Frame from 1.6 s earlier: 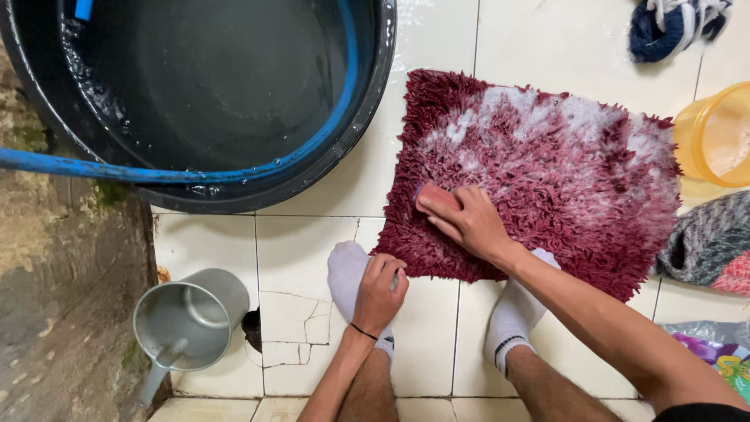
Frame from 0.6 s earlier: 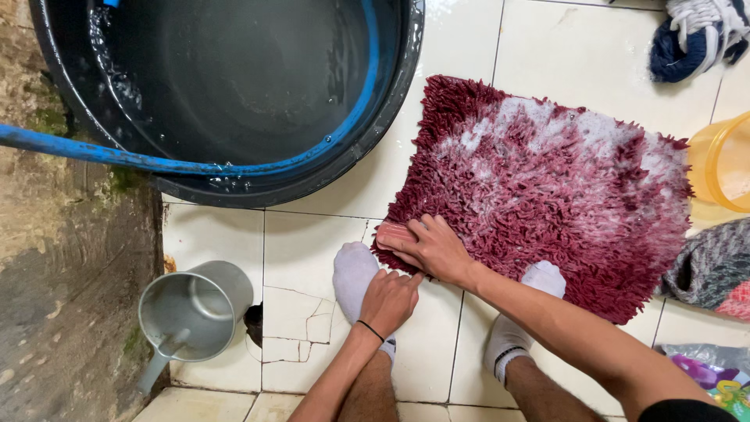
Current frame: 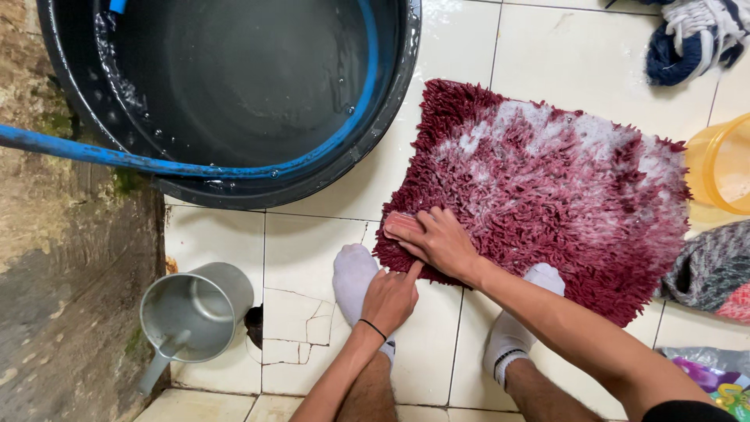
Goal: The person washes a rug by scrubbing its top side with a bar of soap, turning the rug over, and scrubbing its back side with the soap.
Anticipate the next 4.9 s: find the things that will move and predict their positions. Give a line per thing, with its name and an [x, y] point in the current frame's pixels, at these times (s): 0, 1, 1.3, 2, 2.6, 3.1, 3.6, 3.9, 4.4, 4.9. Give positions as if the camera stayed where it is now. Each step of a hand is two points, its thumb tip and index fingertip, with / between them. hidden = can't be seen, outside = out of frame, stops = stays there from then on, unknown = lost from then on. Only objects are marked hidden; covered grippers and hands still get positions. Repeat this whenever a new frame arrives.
pink soap bar: [404, 227] [447, 217] [468, 184] [451, 167] [452, 143] [471, 122] [503, 188] [493, 224] [476, 198] [457, 168]
left hand: [411, 286]/[419, 261] [414, 286]/[419, 273] [435, 270]/[440, 253] [438, 284]/[430, 236] [438, 287]/[432, 238] [435, 287]/[433, 242] [453, 248]/[447, 200] [451, 263]/[443, 220] [459, 268]/[447, 210] [461, 263]/[448, 206]
right hand: [405, 246]/[389, 229] [444, 236]/[438, 217] [458, 203]/[458, 177] [446, 189]/[436, 168] [443, 163]/[437, 140] [458, 146]/[455, 121] [491, 207]/[498, 179] [484, 242]/[486, 211] [466, 222]/[456, 202] [451, 193]/[439, 173]

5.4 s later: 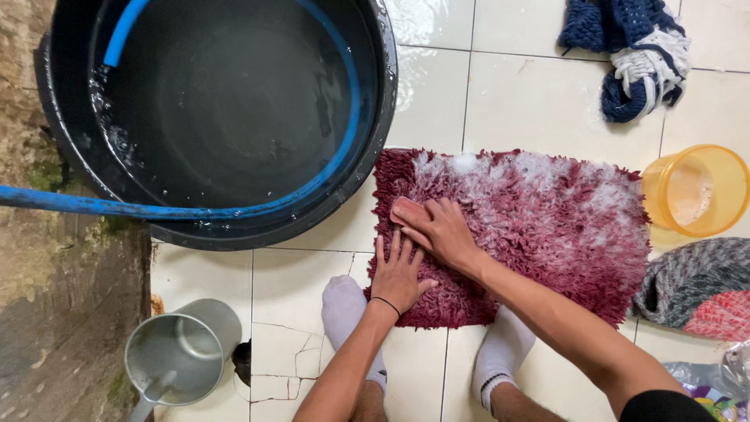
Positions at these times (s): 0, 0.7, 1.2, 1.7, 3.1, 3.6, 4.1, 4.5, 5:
pink soap bar: [410, 213] [419, 160] [413, 155] [404, 168] [389, 235] [394, 208] [399, 197] [410, 166] [416, 162]
right hand: [408, 232]/[397, 212] [408, 185]/[399, 162] [401, 184]/[391, 164] [398, 192]/[385, 173] [393, 246]/[379, 228] [395, 228]/[380, 211] [398, 218]/[383, 200] [405, 184]/[395, 161] [412, 180]/[401, 157]

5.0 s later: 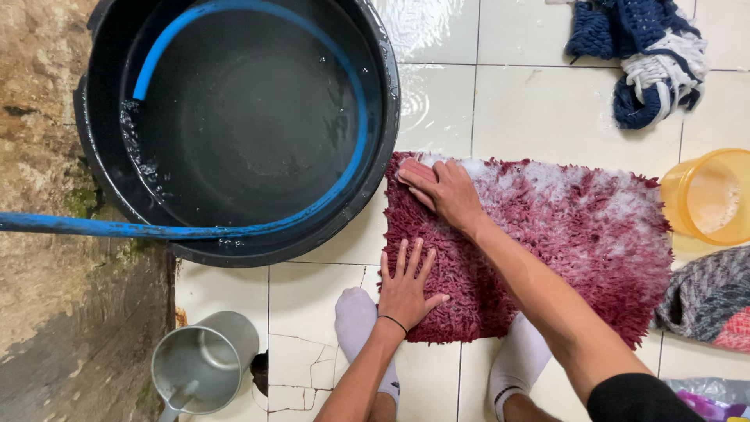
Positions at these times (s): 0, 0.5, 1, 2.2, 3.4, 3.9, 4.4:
pink soap bar: [417, 173] [427, 174] [413, 194] [424, 170] [460, 181] [603, 184] [699, 184]
left hand: [449, 297]/[432, 249] [447, 297]/[429, 249] [447, 298]/[429, 249] [448, 299]/[430, 250] [446, 287]/[432, 245] [448, 308]/[431, 259] [442, 312]/[427, 262]
right hand: [414, 192]/[402, 170] [418, 203]/[403, 187] [410, 221]/[396, 207] [418, 191]/[407, 171] [452, 200]/[448, 178] [584, 196]/[607, 181] [685, 196]/[720, 189]

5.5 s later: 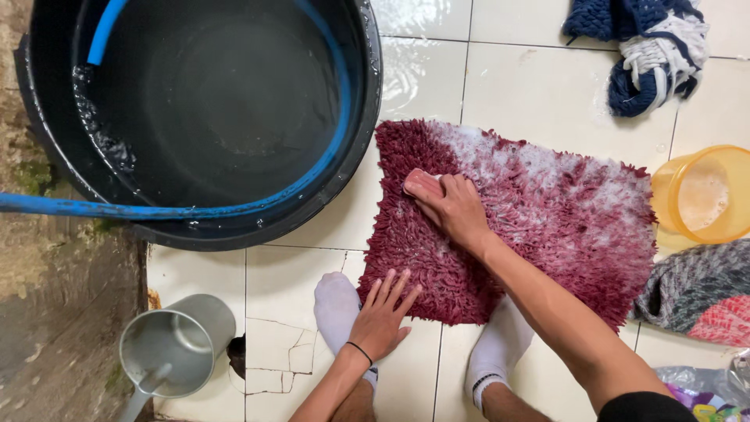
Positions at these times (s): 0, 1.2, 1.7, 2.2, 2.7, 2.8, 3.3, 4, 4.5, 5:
pink soap bar: [423, 186] [419, 202] [437, 158] [425, 184] [423, 196] [427, 176] [410, 178] [388, 181] [401, 165] [418, 215]
left hand: [410, 329]/[418, 286] [403, 328]/[415, 283] [406, 329]/[415, 283] [404, 327]/[413, 280] [408, 327]/[415, 282] [410, 328]/[415, 282] [414, 332]/[414, 284] [417, 335]/[415, 285] [418, 334]/[417, 289] [425, 291]/[417, 253]
right hand: [419, 209]/[405, 194] [414, 223]/[400, 207] [429, 174]/[418, 155] [419, 209]/[405, 194] [420, 214]/[407, 197] [420, 193]/[410, 176] [404, 209]/[385, 196] [384, 201]/[370, 186] [397, 185]/[386, 168] [412, 236]/[404, 217]

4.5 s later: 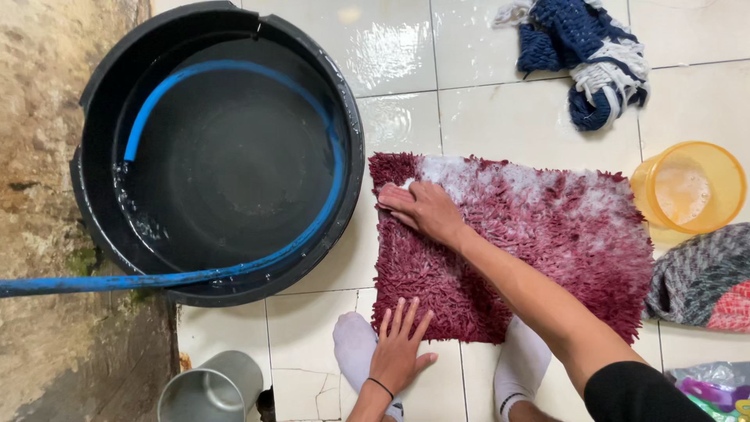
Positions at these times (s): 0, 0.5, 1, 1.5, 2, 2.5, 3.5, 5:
pink soap bar: [396, 197] [419, 240] [420, 266] [424, 224] [418, 190] [404, 177] [392, 229] [382, 191]
left hand: [437, 357]/[429, 312] [437, 312]/[424, 277] [438, 319]/[420, 283] [440, 326]/[425, 285] stops
right hand: [395, 216]/[382, 201] [416, 261]/[405, 244] [424, 277]/[409, 265] [422, 239]/[411, 222] [412, 207]/[403, 187] [402, 194]/[388, 175] [396, 247]/[376, 237] [379, 213]/[368, 197]

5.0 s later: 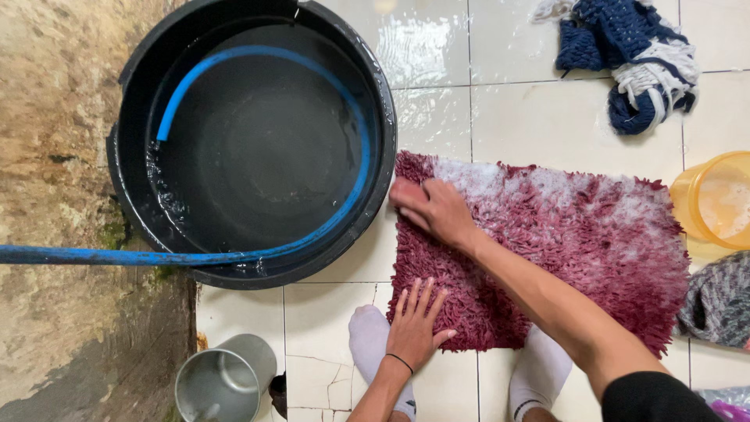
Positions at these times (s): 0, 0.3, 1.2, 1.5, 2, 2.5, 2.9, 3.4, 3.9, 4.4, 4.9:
pink soap bar: [408, 193] [424, 191] [419, 232] [433, 235] [425, 297] [418, 299] [438, 269] [412, 287] [427, 275] [429, 273] [432, 261]
left hand: [456, 333]/[444, 289] [457, 333]/[445, 289] [456, 330]/[444, 287] [454, 331]/[442, 290] [432, 353]/[428, 326] [426, 357]/[422, 332] [430, 371]/[419, 325] [430, 366]/[416, 320] [430, 372]/[417, 324] stops
right hand: [403, 215]/[394, 199] [421, 213]/[406, 201] [417, 253]/[404, 244] [430, 251]/[417, 238] [428, 319]/[410, 301] [422, 314]/[409, 296] [440, 286]/[423, 268] [415, 306]/[399, 292] [428, 292]/[415, 273] [432, 287]/[418, 269] [433, 277]/[419, 258]

